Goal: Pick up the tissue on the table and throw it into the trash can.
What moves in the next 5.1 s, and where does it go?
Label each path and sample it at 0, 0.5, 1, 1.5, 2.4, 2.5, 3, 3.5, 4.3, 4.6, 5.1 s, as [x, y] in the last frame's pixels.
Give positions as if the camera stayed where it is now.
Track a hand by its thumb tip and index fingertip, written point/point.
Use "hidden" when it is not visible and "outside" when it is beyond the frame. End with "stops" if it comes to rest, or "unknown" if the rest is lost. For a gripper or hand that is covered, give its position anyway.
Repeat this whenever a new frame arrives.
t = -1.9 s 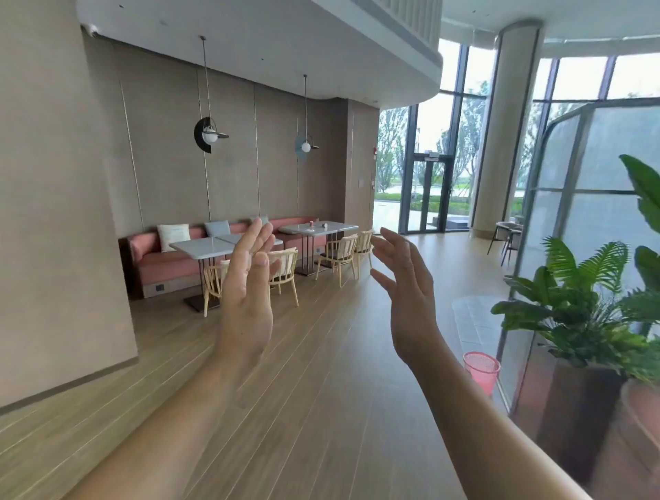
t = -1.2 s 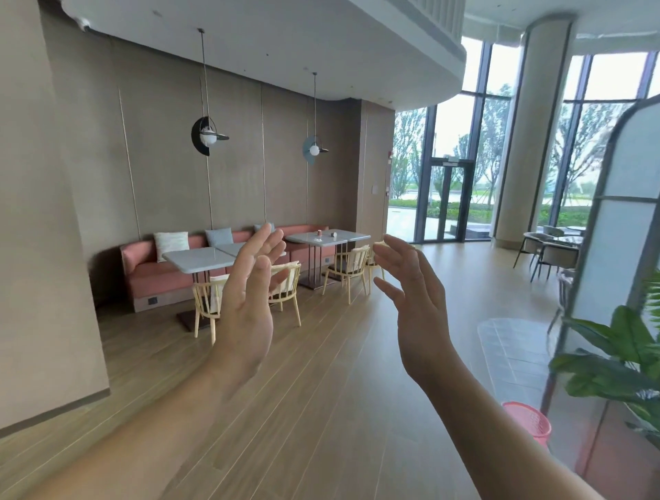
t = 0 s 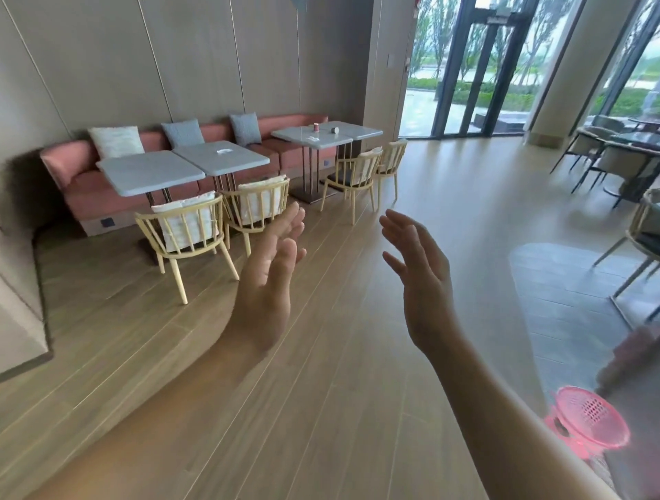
left hand: [293, 234]/[298, 200] [337, 157]/[337, 146] [329, 130]/[330, 123] [325, 111]/[327, 106] [324, 100]/[324, 97] [321, 98]/[321, 96] [317, 94]/[318, 92] [318, 94]/[318, 93] [298, 95]/[297, 95] [296, 99]/[296, 100] [305, 113]/[306, 116]
right hand: [407, 223]/[385, 209] [393, 146]/[383, 142] [373, 123]/[368, 121] [362, 109]/[359, 108] [348, 96]/[346, 96] [344, 95]/[342, 96] [335, 94]/[334, 97] [333, 92]/[331, 94] [311, 94]/[311, 97] [313, 107]/[312, 108] [316, 124]/[316, 126]

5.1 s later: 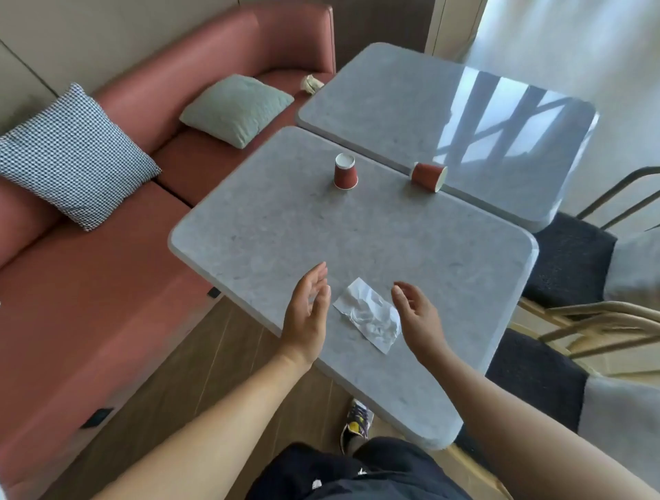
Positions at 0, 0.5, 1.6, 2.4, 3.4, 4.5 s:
crumpled white tissue: [368, 313] [372, 311] [404, 299] outside hidden hidden
left hand: [328, 284]/[325, 263] [360, 292]/[358, 279] [381, 269]/[392, 276] outside unknown
right hand: [392, 289]/[389, 286] [385, 325]/[396, 313] [409, 283]/[408, 303] outside unknown

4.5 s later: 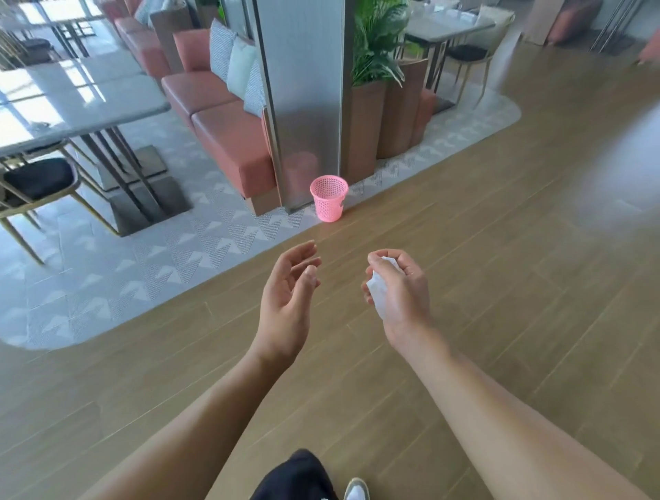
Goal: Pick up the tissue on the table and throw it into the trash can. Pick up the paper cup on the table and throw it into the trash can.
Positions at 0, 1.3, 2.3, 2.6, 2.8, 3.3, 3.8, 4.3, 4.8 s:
crumpled white tissue: [381, 287] [357, 116] [347, 127] [349, 151] [348, 169] [339, 209] [332, 202] stops
left hand: [311, 266]/[314, 244] [332, 54]/[334, 53] [330, 66]/[332, 63] [329, 88]/[330, 86] [327, 109]/[328, 108] [324, 157]/[324, 158] [322, 161]/[323, 162] [329, 133]/[330, 134] [346, 76]/[348, 76]
right hand: [368, 257]/[371, 260] [357, 55]/[350, 64] [339, 78]/[342, 80] [343, 108]/[347, 105] [344, 127]/[347, 127] [338, 176]/[339, 175] [337, 173]/[338, 173] [350, 144]/[351, 143] [367, 81]/[367, 88]

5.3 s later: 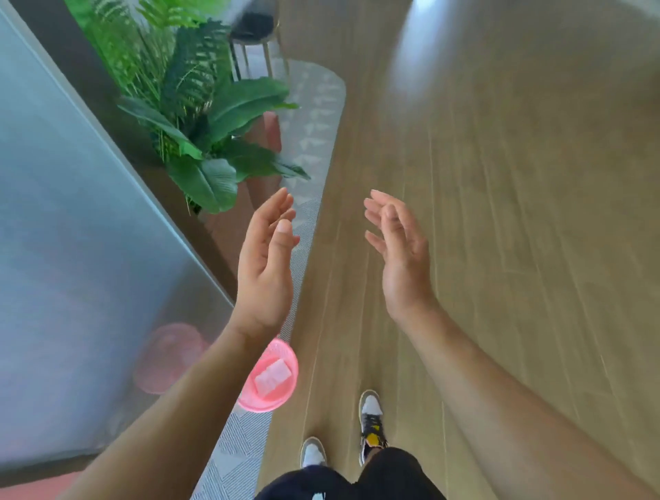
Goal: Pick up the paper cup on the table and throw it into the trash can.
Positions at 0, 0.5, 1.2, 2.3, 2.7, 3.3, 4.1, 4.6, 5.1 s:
left hand: [283, 218]/[287, 192] [478, 230]/[488, 188] unknown
right hand: [387, 208]/[371, 193] outside unknown

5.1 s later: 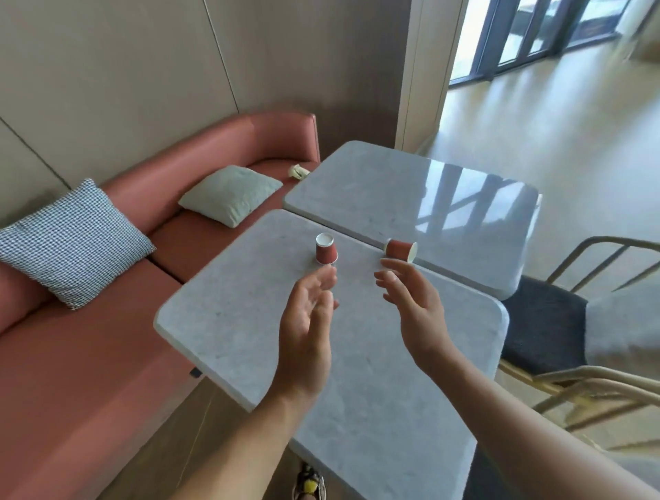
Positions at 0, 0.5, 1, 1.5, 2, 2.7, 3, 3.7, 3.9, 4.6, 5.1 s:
red paper cup: [400, 250] [400, 250] [397, 249] [390, 261] [405, 288] outside hidden hidden hidden hidden hidden
left hand: [326, 288]/[334, 267] [340, 215]/[350, 211] [361, 228]/[368, 225] [355, 243]/[361, 242] [375, 261]/[382, 255] outside outside unknown
right hand: [385, 273]/[378, 265] [373, 237]/[380, 225] [393, 256]/[405, 232] [386, 268]/[396, 255] [392, 292]/[412, 281] outside unknown

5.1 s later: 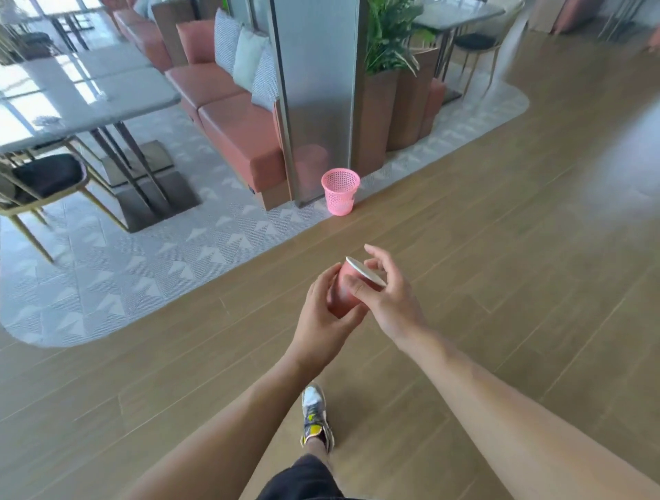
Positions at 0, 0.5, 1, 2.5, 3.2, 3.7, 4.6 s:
red paper cup: [353, 287] [327, 140] [348, 90] [348, 131] [342, 183] [349, 184] [349, 184]
left hand: [366, 306]/[345, 267] [335, 148]/[321, 133] [356, 95]/[343, 93] [353, 138]/[345, 135] [346, 188]/[339, 187] [338, 180]/[333, 182] [354, 102]/[353, 99]
right hand: [347, 277]/[362, 242] [363, 120]/[358, 123] [380, 80]/[374, 87] [369, 113]/[364, 120] [358, 164]/[356, 166] [356, 162]/[355, 165] [372, 92]/[368, 99]

